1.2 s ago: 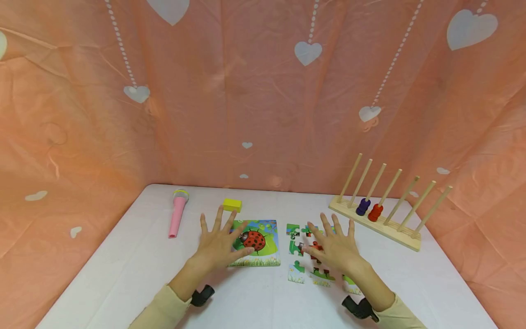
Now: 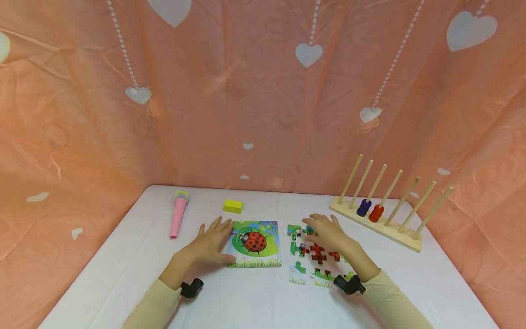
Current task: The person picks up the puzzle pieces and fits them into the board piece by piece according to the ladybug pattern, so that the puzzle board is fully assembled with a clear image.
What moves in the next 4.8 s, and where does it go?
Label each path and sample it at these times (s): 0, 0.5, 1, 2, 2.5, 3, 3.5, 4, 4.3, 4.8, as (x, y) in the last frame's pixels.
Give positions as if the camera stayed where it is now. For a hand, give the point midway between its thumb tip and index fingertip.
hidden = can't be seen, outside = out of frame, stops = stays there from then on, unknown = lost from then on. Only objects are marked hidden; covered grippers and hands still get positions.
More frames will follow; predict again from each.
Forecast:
green corner puzzle piece: (294, 231) (294, 231) (293, 231) (295, 229) (283, 224) (244, 229) stops
right hand: (301, 231) (291, 229) (291, 229) (292, 230) (280, 221) (245, 223) (241, 229) (237, 230) stops

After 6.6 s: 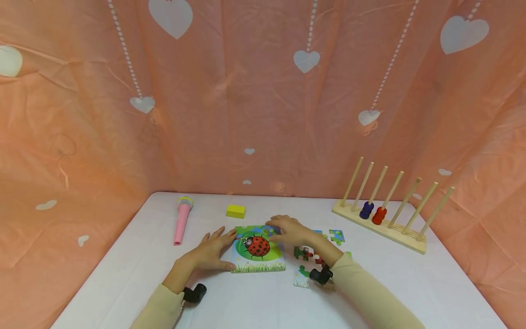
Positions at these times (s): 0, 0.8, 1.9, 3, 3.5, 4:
blue and green edge puzzle piece: (318, 232) (318, 232) (314, 235) (315, 233) (300, 228) (268, 230)
right hand: (264, 232) (314, 233) (311, 235) (312, 235) (293, 226) (259, 228)

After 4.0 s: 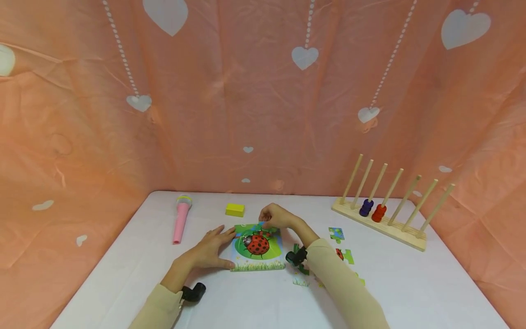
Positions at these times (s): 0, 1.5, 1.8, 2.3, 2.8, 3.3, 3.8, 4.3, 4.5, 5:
blue and green edge puzzle piece: (267, 229) (257, 229) stops
right hand: (259, 227) (249, 232) (248, 233) (248, 233) (249, 234) (247, 242) (247, 243) (246, 244) (245, 245) (272, 228)

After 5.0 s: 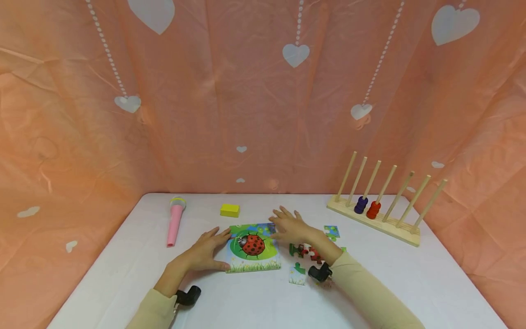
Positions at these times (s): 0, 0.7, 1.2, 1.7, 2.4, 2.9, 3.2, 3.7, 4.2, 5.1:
blue and green corner puzzle piece: (331, 232) (332, 231) (331, 231) (330, 230) (284, 224) (268, 229) stops
right hand: (267, 229) (328, 230) (326, 231) (324, 230) (277, 221) (263, 225) (261, 228) (258, 231) (258, 231) (260, 236)

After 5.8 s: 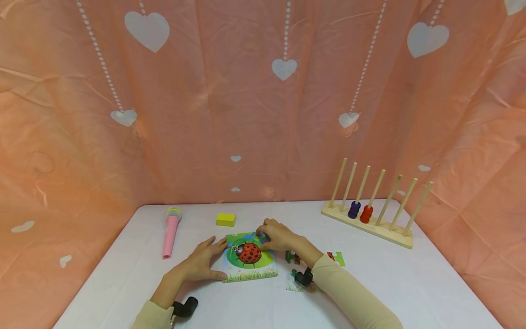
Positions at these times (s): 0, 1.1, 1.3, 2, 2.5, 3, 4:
green and red edge puzzle piece: (292, 257) (292, 257) (291, 256) (292, 256) (292, 255) (272, 246) (236, 255)
right hand: (254, 243) (283, 252) (289, 255) (291, 257) (290, 257) (268, 244) (234, 255)

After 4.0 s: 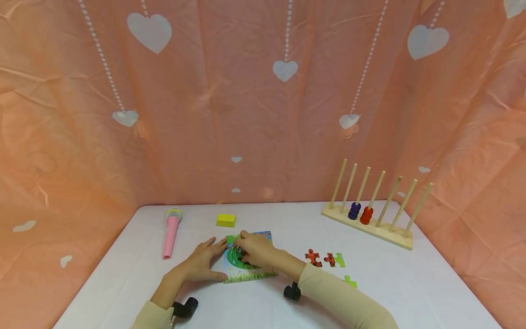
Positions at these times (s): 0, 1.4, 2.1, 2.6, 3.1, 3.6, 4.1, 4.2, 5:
right hand: (234, 255) (231, 256) (233, 280) (231, 279) unknown

